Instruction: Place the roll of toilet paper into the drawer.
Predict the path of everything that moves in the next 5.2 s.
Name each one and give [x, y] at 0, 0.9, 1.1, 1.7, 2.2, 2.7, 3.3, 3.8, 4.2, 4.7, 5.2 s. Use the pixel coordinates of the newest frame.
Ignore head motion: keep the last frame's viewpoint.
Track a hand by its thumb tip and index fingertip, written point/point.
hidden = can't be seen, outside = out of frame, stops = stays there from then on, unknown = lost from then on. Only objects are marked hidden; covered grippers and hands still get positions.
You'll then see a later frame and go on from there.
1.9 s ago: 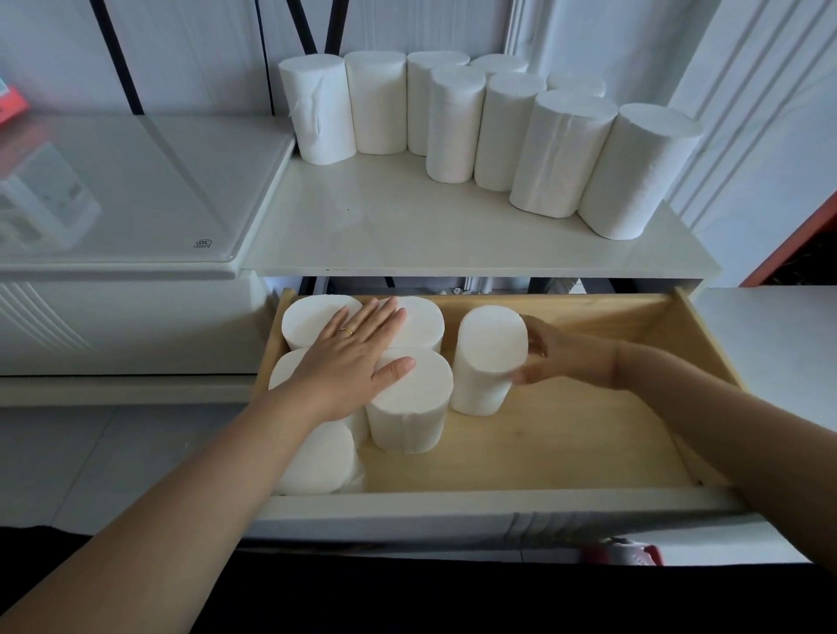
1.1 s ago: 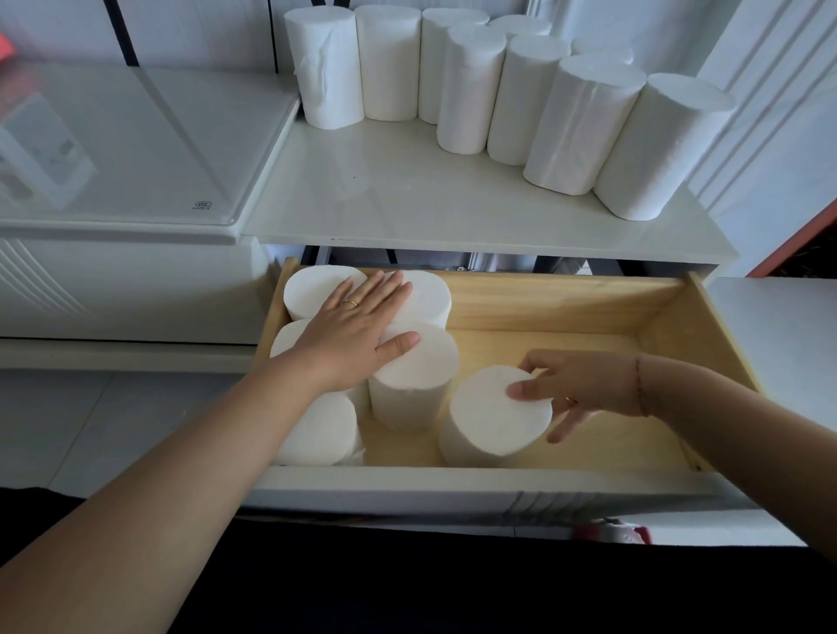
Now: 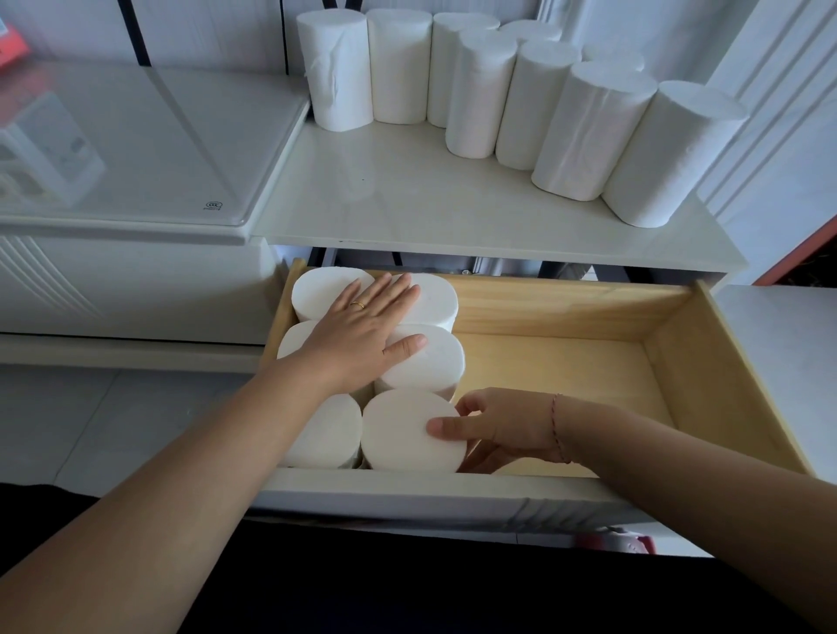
wrinkled white toilet paper roll: [336, 71] [336, 71] [336, 71] [335, 60] [328, 66] [323, 65] [356, 108] [491, 195] [517, 328] [510, 339] [485, 325]
left hand: [420, 330]/[415, 275] [362, 212]/[338, 172] [375, 218]/[352, 187] [375, 218]/[355, 195] [376, 218]/[355, 194] [375, 218]/[354, 192] [375, 226]/[352, 194] [419, 274]/[396, 223] [470, 341]/[462, 287] [469, 341]/[463, 284] [468, 335]/[456, 279]
right hand: [424, 423]/[440, 434] [326, 105]/[377, 78] [319, 95]/[370, 66] [309, 73]/[366, 67] [296, 32]/outside [295, 30]/[332, 17] [333, 74]/[378, 49] [480, 167]/[533, 123] [501, 309]/[545, 265] [511, 349]/[536, 275] [484, 337]/[515, 288]

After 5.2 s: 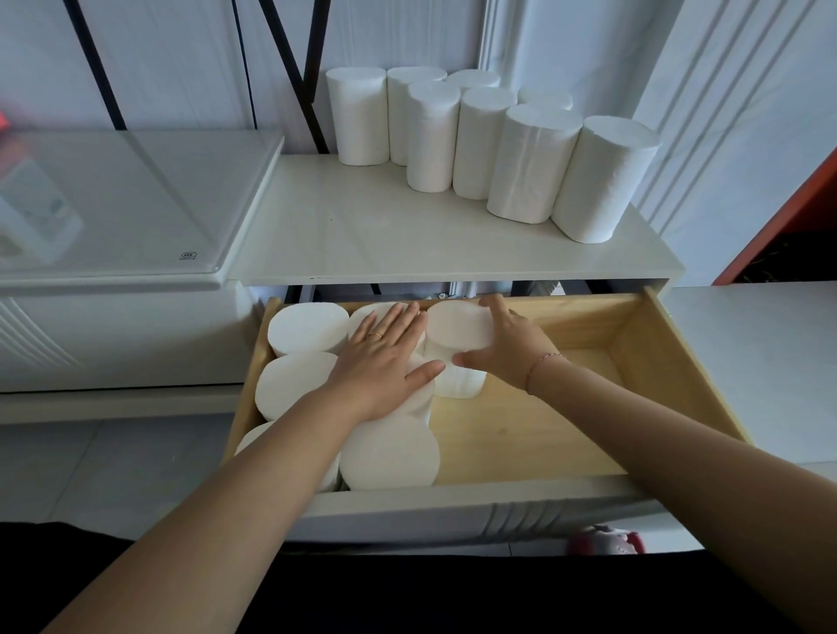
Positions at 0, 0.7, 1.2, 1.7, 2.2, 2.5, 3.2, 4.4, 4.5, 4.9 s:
wrinkled white toilet paper roll: [458, 345] [459, 347] [470, 334] stops
white toilet paper roll: [604, 179] [604, 179] [604, 179] [605, 174] [574, 201] [553, 210] [559, 347] [519, 385] [512, 389] [491, 395]
left hand: [436, 356]/[422, 305] [439, 358]/[434, 309] [439, 334]/[427, 279] [484, 337]/[477, 280] [486, 345]/[481, 295] [486, 346]/[481, 295] [483, 347]/[476, 297] [472, 341]/[459, 294] [472, 340]/[458, 292] [462, 335]/[456, 293]
right hand: [453, 356]/[479, 308] [459, 315]/[482, 295] [555, 186]/[635, 167] [574, 188]/[644, 170] [539, 222]/[617, 184] [539, 225]/[574, 176] [558, 380]/[553, 298] [522, 351]/[522, 355] [519, 357]/[522, 368] [501, 362]/[502, 388]

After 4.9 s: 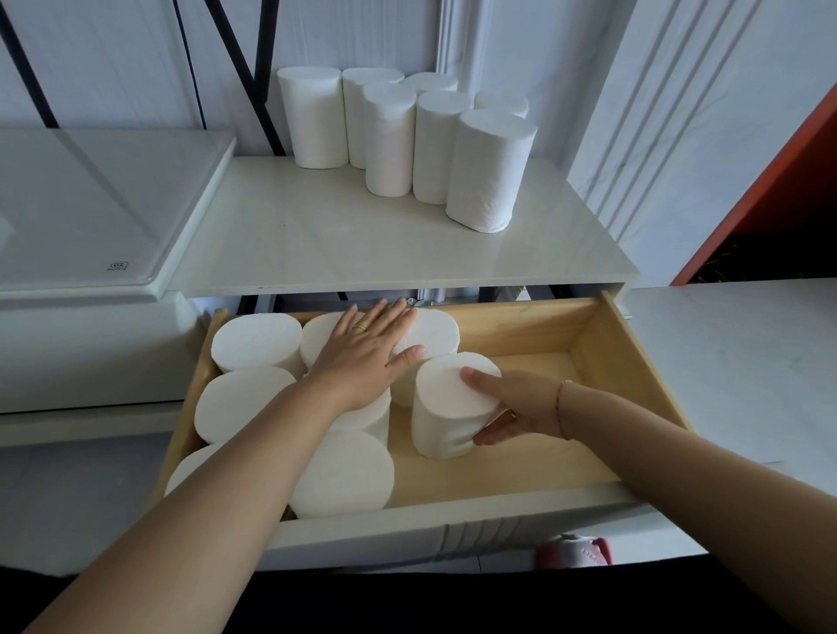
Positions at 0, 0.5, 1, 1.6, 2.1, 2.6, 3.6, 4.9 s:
white toilet paper roll: [452, 404] [428, 407] [436, 402] stops
white toilet paper roll: [489, 170] [489, 170] [489, 170] [488, 164] [467, 174] [472, 202] [494, 367] [473, 460]
left hand: [418, 345]/[414, 300] [418, 344]/[409, 300] [398, 320]/[394, 277] [396, 318]/[380, 263] [400, 317]/[380, 261] [399, 319]/[381, 263] [449, 381]/[446, 321] [439, 369]/[445, 321]
right hand: [460, 371]/[463, 397] [433, 373]/[441, 400] [415, 266]/[427, 274] [460, 176]/[531, 160] [439, 188]/[508, 159] [445, 223]/[487, 186] [488, 412]/[501, 327] [476, 443]/[475, 448]

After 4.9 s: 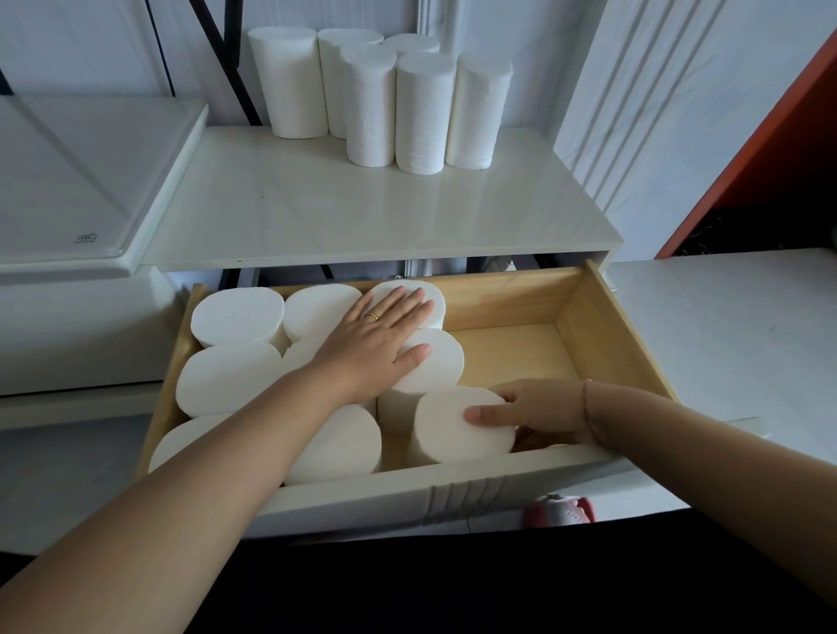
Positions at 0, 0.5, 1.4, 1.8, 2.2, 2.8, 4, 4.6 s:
white toilet paper roll: [459, 426] [429, 431] stops
white toilet paper roll: [424, 114] [424, 114] [424, 109] [398, 125] [398, 121] [454, 192] [497, 333] [496, 347]
left hand: [425, 339]/[430, 291] [425, 340]/[430, 292] [382, 281]/[368, 230] [383, 277]/[370, 230] [384, 281]/[370, 231] [404, 303]/[387, 246] [424, 334]/[419, 281] [425, 331]/[420, 279]
right hand: [462, 410]/[462, 416] [432, 417]/[438, 432] [402, 157]/[445, 139] [395, 151]/[439, 137] [367, 142]/[429, 105] [425, 234]/[460, 184] [524, 346]/[510, 263] [483, 322]/[507, 309]

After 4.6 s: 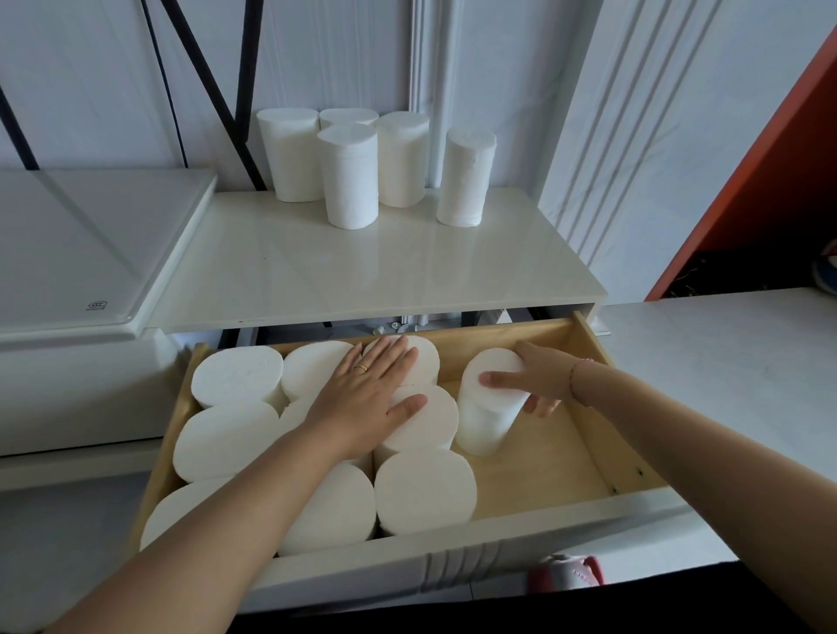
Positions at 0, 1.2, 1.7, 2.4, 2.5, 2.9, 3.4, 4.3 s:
white toilet paper roll: [490, 400] [472, 372] [469, 366] stops
white toilet paper roll: [349, 177] [349, 177] [349, 177] [349, 177] [349, 177] [349, 177] [344, 172] [475, 276]
left hand: [419, 388]/[414, 335] [457, 383]/[453, 335] [456, 378]/[451, 330] [430, 354]/[422, 301] [406, 332]/[393, 279] [360, 300]/[343, 267] [359, 306]/[343, 279] [410, 347]/[396, 300]
right hand: [476, 376]/[500, 361] [475, 349]/[489, 371] [471, 338]/[476, 362] [459, 294]/[488, 300] [417, 270]/[443, 258] [340, 206]/[393, 171] [326, 190]/[371, 158] [451, 315]/[474, 263]

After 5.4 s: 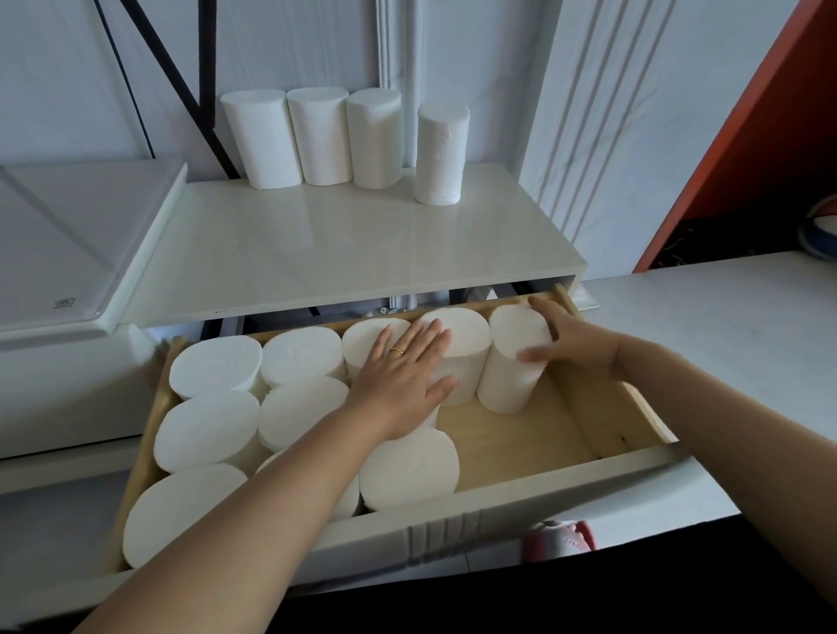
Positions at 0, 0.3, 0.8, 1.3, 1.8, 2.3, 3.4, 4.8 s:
white toilet paper roll: [514, 358] [516, 366] [494, 396] [474, 398] stops
white toilet paper roll: [441, 154] [441, 154] [441, 154] [441, 154] [441, 154] [441, 154] [449, 198] [523, 345]
left hand: [451, 369]/[446, 321] [451, 370]/[446, 321] [459, 377]/[445, 322] [458, 374]/[447, 321] [452, 361]/[441, 308] [428, 270]/[411, 239] [427, 272]/[411, 240] [463, 366]/[453, 315]
right hand: [512, 355]/[521, 301] [502, 323]/[501, 312] [502, 357]/[506, 379] [483, 366]/[489, 390] [464, 279]/[484, 270] [432, 190]/[478, 167] [427, 225]/[455, 182] [517, 369]/[536, 304]

